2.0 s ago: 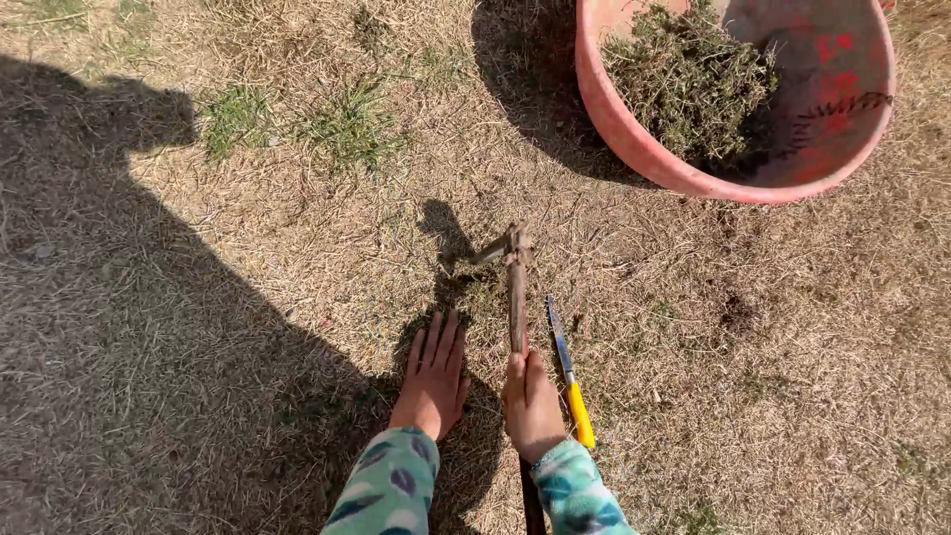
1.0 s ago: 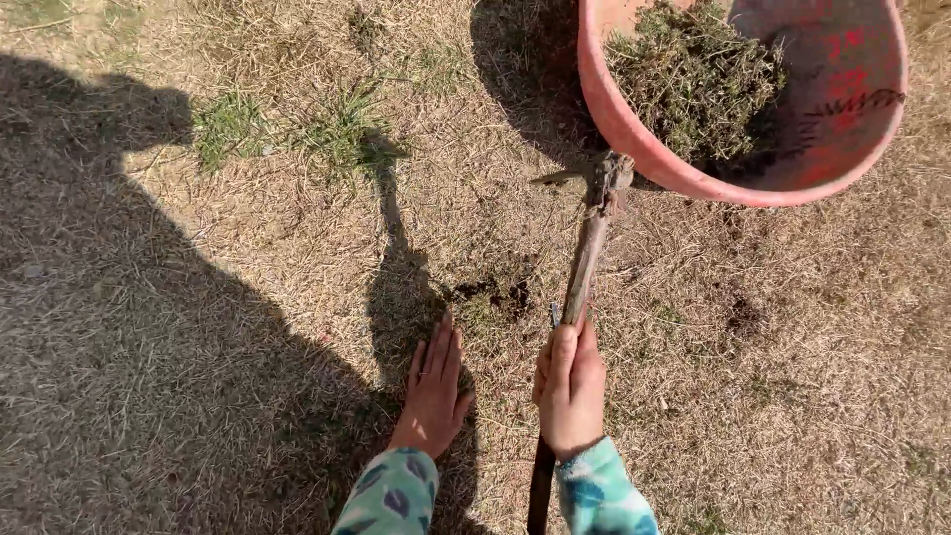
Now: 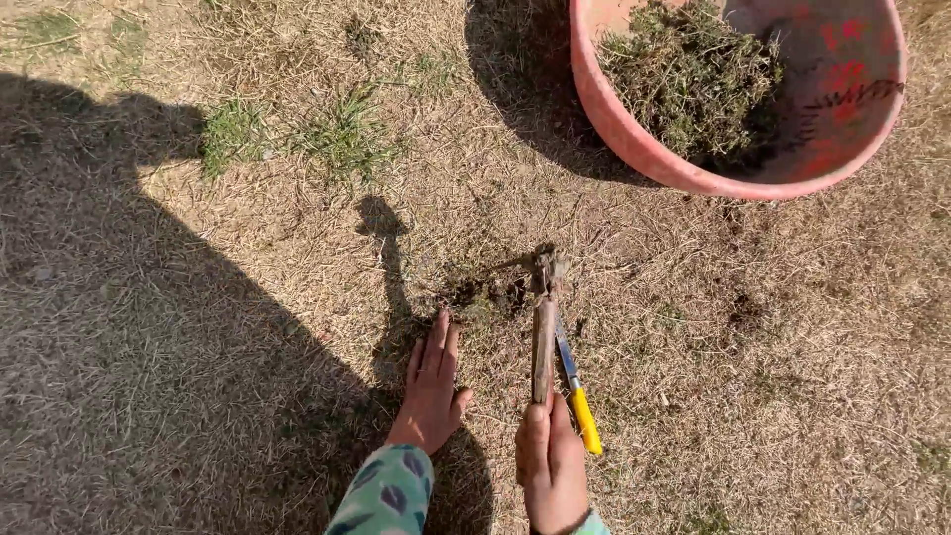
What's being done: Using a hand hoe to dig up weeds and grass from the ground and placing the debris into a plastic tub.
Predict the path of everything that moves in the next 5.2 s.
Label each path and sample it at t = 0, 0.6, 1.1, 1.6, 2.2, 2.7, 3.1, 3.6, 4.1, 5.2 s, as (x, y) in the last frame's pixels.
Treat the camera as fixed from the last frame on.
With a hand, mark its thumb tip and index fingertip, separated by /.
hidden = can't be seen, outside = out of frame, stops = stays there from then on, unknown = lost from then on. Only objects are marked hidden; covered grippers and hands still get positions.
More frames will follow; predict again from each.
wooden-handled hand hoe: (542, 372) (549, 340) (562, 369) (574, 443) (569, 420) (575, 419) stops
small weed clump with soil: hidden hidden hidden (469, 301) (470, 288) (461, 292) (461, 293) (461, 293) (481, 295) (484, 352)
left hand: (474, 395)/(455, 332) (475, 394)/(452, 333) (474, 392)/(450, 331) (477, 356)/(473, 296) (469, 326)/(468, 299) (463, 326)/(442, 327) (456, 333)/(440, 332) (461, 327)/(453, 310) (459, 334)/(486, 299) (490, 379)/(495, 362)
right hand: (534, 415)/(514, 427) (540, 380)/(521, 388) (551, 407)/(530, 419) (564, 473)/(549, 490) (570, 446)/(551, 451) (575, 442)/(557, 447) (579, 444)/(564, 433) (580, 441)/(557, 444) (582, 437)/(566, 462) (576, 438)/(564, 463)

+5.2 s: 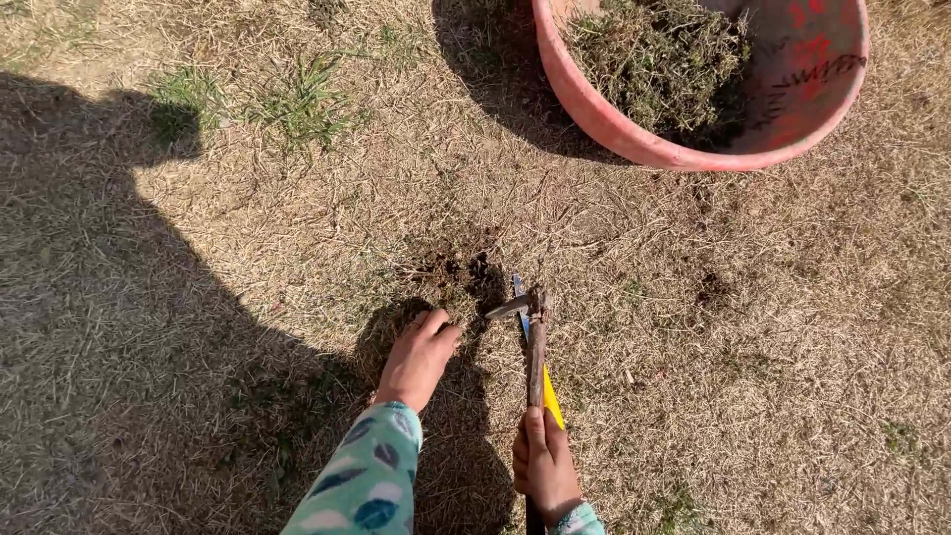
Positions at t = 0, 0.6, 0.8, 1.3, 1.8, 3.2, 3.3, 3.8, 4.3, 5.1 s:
wooden-handled hand hoe: (535, 392) (584, 351) (586, 351) (572, 358) (579, 355) (482, 340) (495, 296) (503, 297) (492, 311) (468, 370)
small weed clump with soil: (444, 322) (480, 242) (538, 212) hidden hidden hidden hidden hidden hidden hidden
left hand: (451, 349)/(456, 332) (495, 244)/(489, 229) (555, 222)/(548, 200) (591, 162)/(627, 97) (394, 334)/(427, 281) (382, 375)/(386, 311) (386, 369)/(383, 303) (389, 375)/(385, 310) (384, 373)/(390, 308) (377, 374)/(391, 308)
right hand: (532, 407)/(520, 431) (580, 357)/(569, 384) (587, 362)/(570, 388) (575, 376)/(552, 395) (585, 369)/(566, 388) (476, 365)/(463, 380) (482, 340)/(469, 354) (488, 343)/(479, 353) (480, 354)/(476, 365) (468, 404)/(465, 415)

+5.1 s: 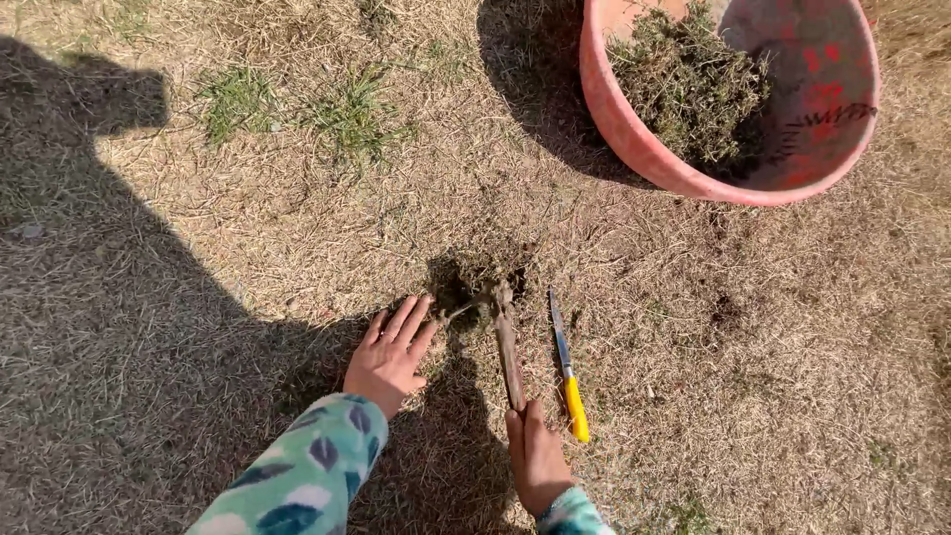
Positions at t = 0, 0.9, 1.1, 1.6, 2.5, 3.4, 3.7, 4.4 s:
wooden-handled hand hoe: (513, 383) (545, 333) (525, 381) (521, 369) (593, 331) (526, 382) (533, 360) (552, 414)
right hand: (514, 416)/(509, 426) (537, 372)/(526, 376) (523, 403)/(522, 409) (526, 392)/(527, 397) (573, 365)/(561, 380) (532, 408)/(519, 424) (540, 393)/(529, 402) (555, 452)/(538, 466)

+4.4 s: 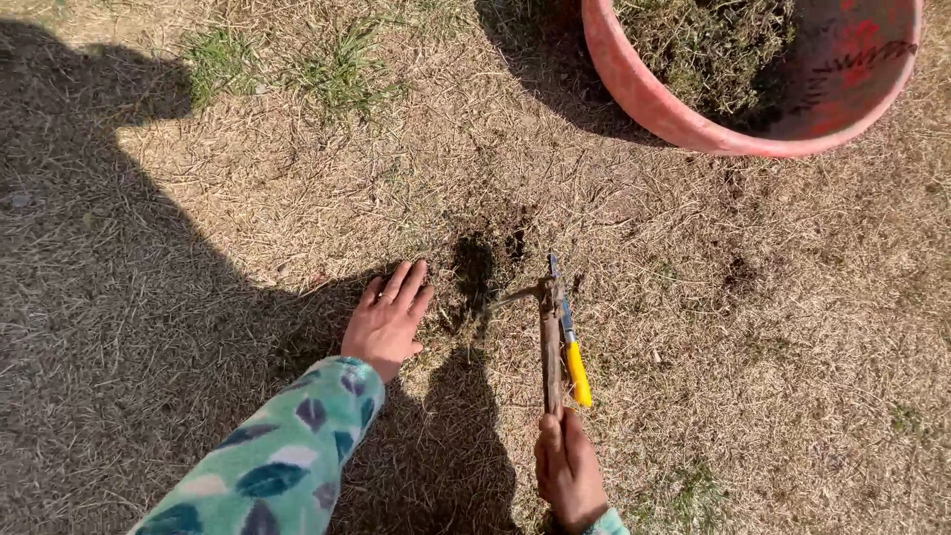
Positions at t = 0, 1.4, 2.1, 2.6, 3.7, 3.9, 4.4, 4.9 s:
wooden-handled hand hoe: (551, 386) (609, 362) (605, 343) (554, 314) (563, 281) (538, 342) (524, 346) (520, 343)
tuft of dry grass and weeds: (465, 302) (807, 71) hidden hidden hidden hidden hidden hidden
left hand: (419, 355)/(435, 288) (708, 118)/(705, 19) (453, 340)/(471, 288) (428, 341)/(450, 301) (408, 334)/(454, 301) (404, 335)/(456, 301) (397, 332)/(454, 302) (398, 328)/(454, 301)
right hand: (554, 425)/(537, 438) (608, 381)/(586, 390) (601, 371)/(592, 363) (554, 349)/(570, 302) (555, 332)/(577, 280) (533, 372)/(549, 328) (524, 370)/(534, 325) (521, 371)/(536, 328)

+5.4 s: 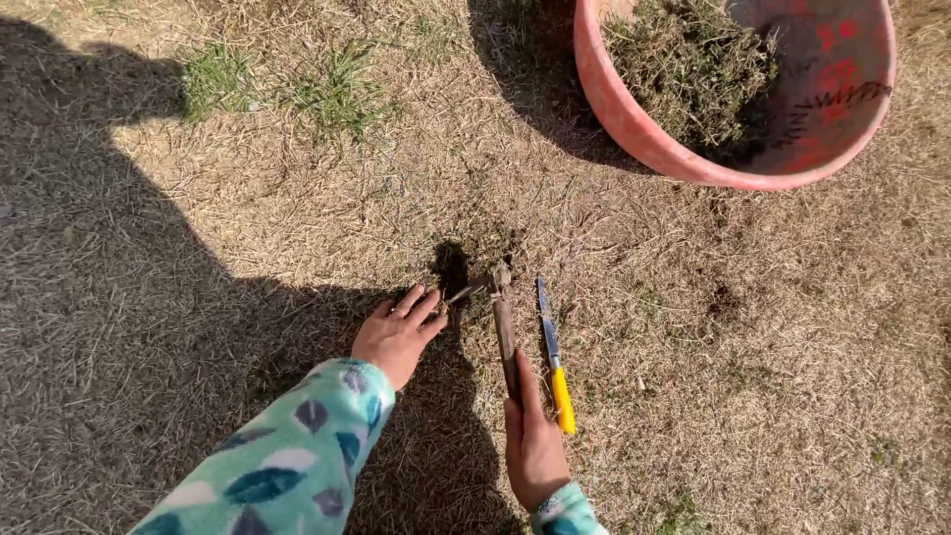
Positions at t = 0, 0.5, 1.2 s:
wooden-handled hand hoe: (510, 369) (532, 392) (547, 344)
right hand: (514, 402)/(526, 355) (533, 417)/(548, 371) (538, 387)/(560, 338)

